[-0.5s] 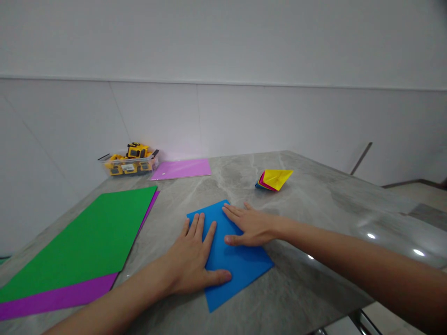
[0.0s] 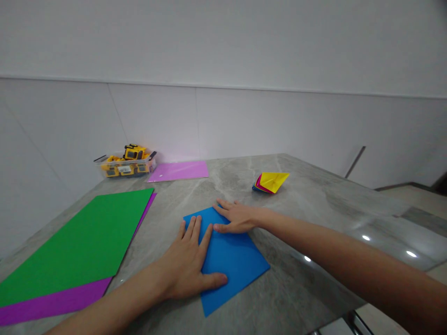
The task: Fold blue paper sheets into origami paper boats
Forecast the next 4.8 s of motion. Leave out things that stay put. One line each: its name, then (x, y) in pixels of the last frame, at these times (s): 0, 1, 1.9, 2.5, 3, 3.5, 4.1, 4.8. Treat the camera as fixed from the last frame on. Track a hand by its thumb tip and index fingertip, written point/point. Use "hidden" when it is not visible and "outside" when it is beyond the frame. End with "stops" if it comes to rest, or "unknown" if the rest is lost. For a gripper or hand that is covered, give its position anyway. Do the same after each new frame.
left hand: (226, 282)/(214, 226) (233, 295)/(244, 257) stops
right hand: (212, 231)/(214, 204) (254, 265)/(252, 224) (238, 219)/(232, 200) (226, 201)/(227, 187) (231, 214)/(230, 193) (265, 269)/(258, 223) (260, 252)/(248, 208) (240, 227)/(241, 194)

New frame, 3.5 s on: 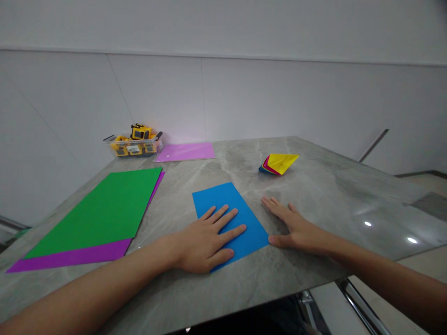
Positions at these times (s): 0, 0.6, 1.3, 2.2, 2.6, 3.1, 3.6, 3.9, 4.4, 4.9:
right hand: (268, 240)/(264, 201) (263, 226)/(254, 187) (245, 204)/(248, 174) unknown

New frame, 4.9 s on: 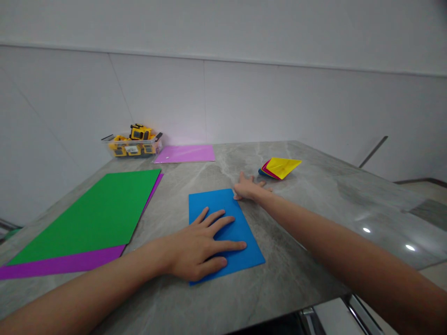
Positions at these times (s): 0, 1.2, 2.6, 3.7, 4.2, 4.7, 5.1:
blue paper sheet: (219, 229) (210, 244) (194, 268) (195, 275) (187, 280) (186, 279) (189, 276)
left hand: (227, 268)/(246, 248) (210, 215)/(205, 200) (206, 200)/(197, 214) (212, 209)/(206, 222) (213, 214)/(209, 224) (214, 215)/(209, 225) (212, 210)/(206, 220)
right hand: (234, 197)/(242, 172) (215, 224)/(230, 218) (209, 229)/(229, 238) (220, 229)/(230, 236) (222, 232)/(232, 246) (221, 232)/(232, 248) (221, 231)/(229, 244)

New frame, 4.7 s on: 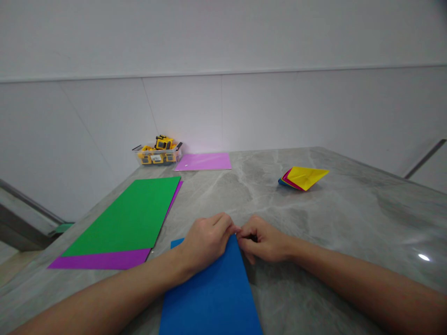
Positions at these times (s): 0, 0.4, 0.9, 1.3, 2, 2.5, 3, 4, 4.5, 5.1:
blue paper sheet: (208, 290) (211, 288) (213, 283) (219, 281) (216, 270) (210, 265) (206, 259) (192, 230) (218, 288) (216, 291)
left hand: (235, 227)/(229, 236) (233, 221)/(226, 231) (226, 213)/(221, 225) (223, 209)/(218, 219) (210, 198)/(206, 211) (202, 192)/(198, 204) (196, 189)/(193, 201) (171, 179)/(169, 191) (222, 216)/(219, 225) (227, 222)/(224, 230)
right hand: (242, 245)/(253, 263) (241, 243)/(250, 258) (240, 243)/(249, 257) (239, 241)/(248, 254) (241, 241)/(254, 251) (242, 243)/(259, 246) (245, 244)/(262, 248) (254, 243)/(253, 257) (233, 232)/(243, 248) (231, 232)/(247, 247)

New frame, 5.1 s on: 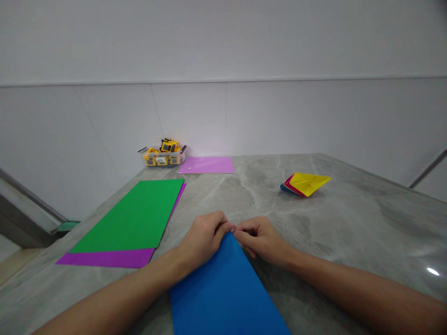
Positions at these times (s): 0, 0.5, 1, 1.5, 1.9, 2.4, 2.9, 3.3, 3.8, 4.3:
blue paper sheet: (219, 292) (222, 290) (218, 279) (208, 268) (196, 250) (212, 242) (224, 290) (234, 281) (226, 267) (204, 245)
left hand: (230, 225)/(227, 233) (225, 215)/(219, 226) (212, 204)/(207, 214) (202, 196)/(198, 206) (188, 188)/(185, 195) (189, 188)/(186, 197) (223, 215)/(219, 224) (226, 212)/(223, 220) (214, 200)/(210, 208) (195, 190)/(192, 196)
right hand: (234, 234)/(249, 250) (237, 239)/(253, 254) (241, 242)/(259, 256) (239, 245)/(260, 259) (244, 250)/(255, 266) (254, 214)/(271, 230) (233, 230)/(229, 233) (233, 223)/(230, 229) (236, 224)/(235, 231) (239, 228)/(239, 236)

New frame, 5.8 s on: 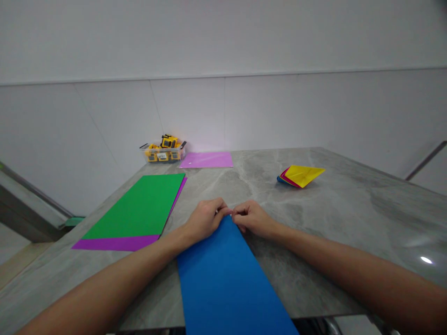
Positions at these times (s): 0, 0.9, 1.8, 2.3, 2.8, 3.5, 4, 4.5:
blue paper sheet: (221, 273) (203, 226) (215, 243) (244, 244) (246, 242) (252, 241) (263, 247) (258, 245)
left hand: (228, 210)/(225, 216) (188, 178)/(186, 184) (200, 188)/(196, 197) (217, 214)/(215, 219) (212, 212)/(211, 216) (223, 209)/(217, 218) (231, 215)/(227, 225) (226, 211)/(223, 218)
right hand: (236, 222)/(242, 230) (242, 214)/(249, 219) (246, 203)/(246, 214) (244, 215)/(246, 220) (241, 206)/(240, 210) (248, 203)/(248, 207) (236, 213)/(235, 218) (244, 208)/(245, 215)

